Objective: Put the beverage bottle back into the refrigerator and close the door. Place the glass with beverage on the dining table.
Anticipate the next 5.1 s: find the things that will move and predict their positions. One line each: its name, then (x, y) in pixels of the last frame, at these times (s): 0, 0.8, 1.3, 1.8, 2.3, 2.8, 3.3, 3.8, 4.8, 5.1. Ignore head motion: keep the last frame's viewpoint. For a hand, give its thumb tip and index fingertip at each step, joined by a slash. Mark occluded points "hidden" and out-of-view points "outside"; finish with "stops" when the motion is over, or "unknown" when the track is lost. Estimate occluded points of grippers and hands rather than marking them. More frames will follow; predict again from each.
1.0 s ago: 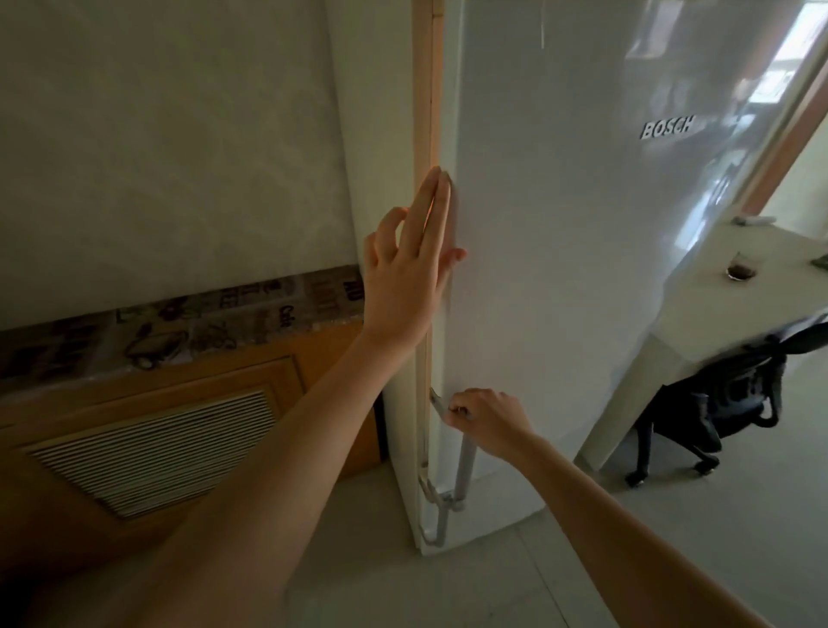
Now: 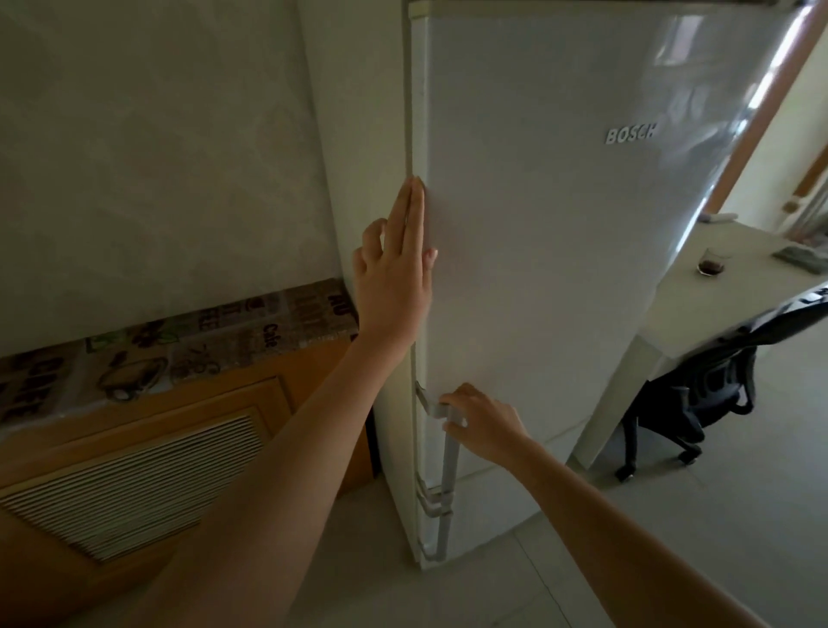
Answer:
white Bosch refrigerator door: (550, 233) (524, 269) stops
small glass with dark red beverage: (712, 263) (712, 263) (712, 263) (712, 263) (712, 263) (712, 263) (712, 263) (712, 263) (718, 247) (737, 230)
left hand: (433, 249)/(411, 192) (580, 476)/(600, 415) outside outside outside outside (826, 280)/(804, 266) (773, 259)/(748, 255) (756, 263)/(732, 261) (767, 256)/(744, 252)
right hand: (447, 418)/(439, 400) outside/(770, 570) outside outside outside outside outside (780, 242)/(761, 228) (730, 247)/(711, 237) (751, 231)/(729, 219)

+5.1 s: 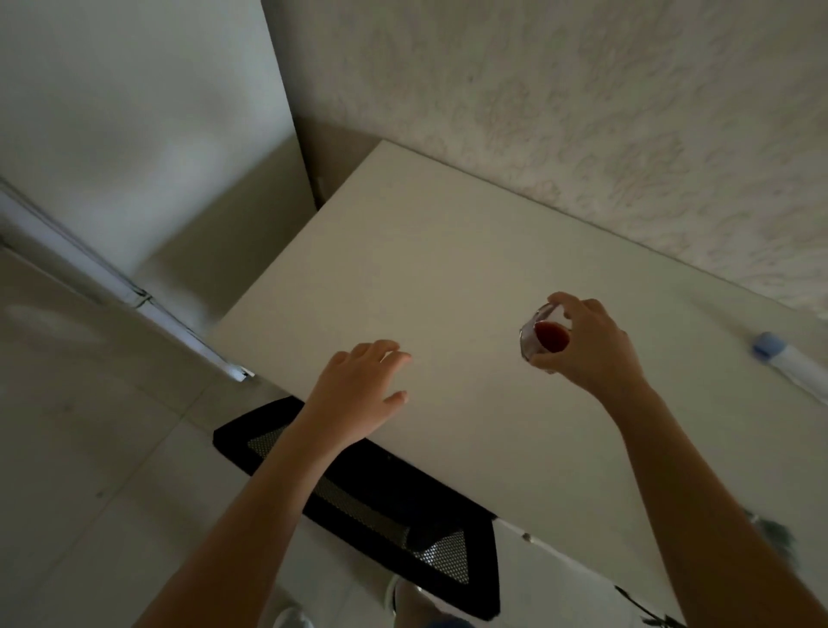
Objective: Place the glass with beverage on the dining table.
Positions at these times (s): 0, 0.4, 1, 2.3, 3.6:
small glass with dark red beverage: (546, 337) (417, 363) outside hidden hidden
left hand: (410, 384)/(412, 345) (228, 439)/(237, 382) outside unknown
right hand: (531, 352)/(549, 301) (390, 405)/(408, 317) outside unknown

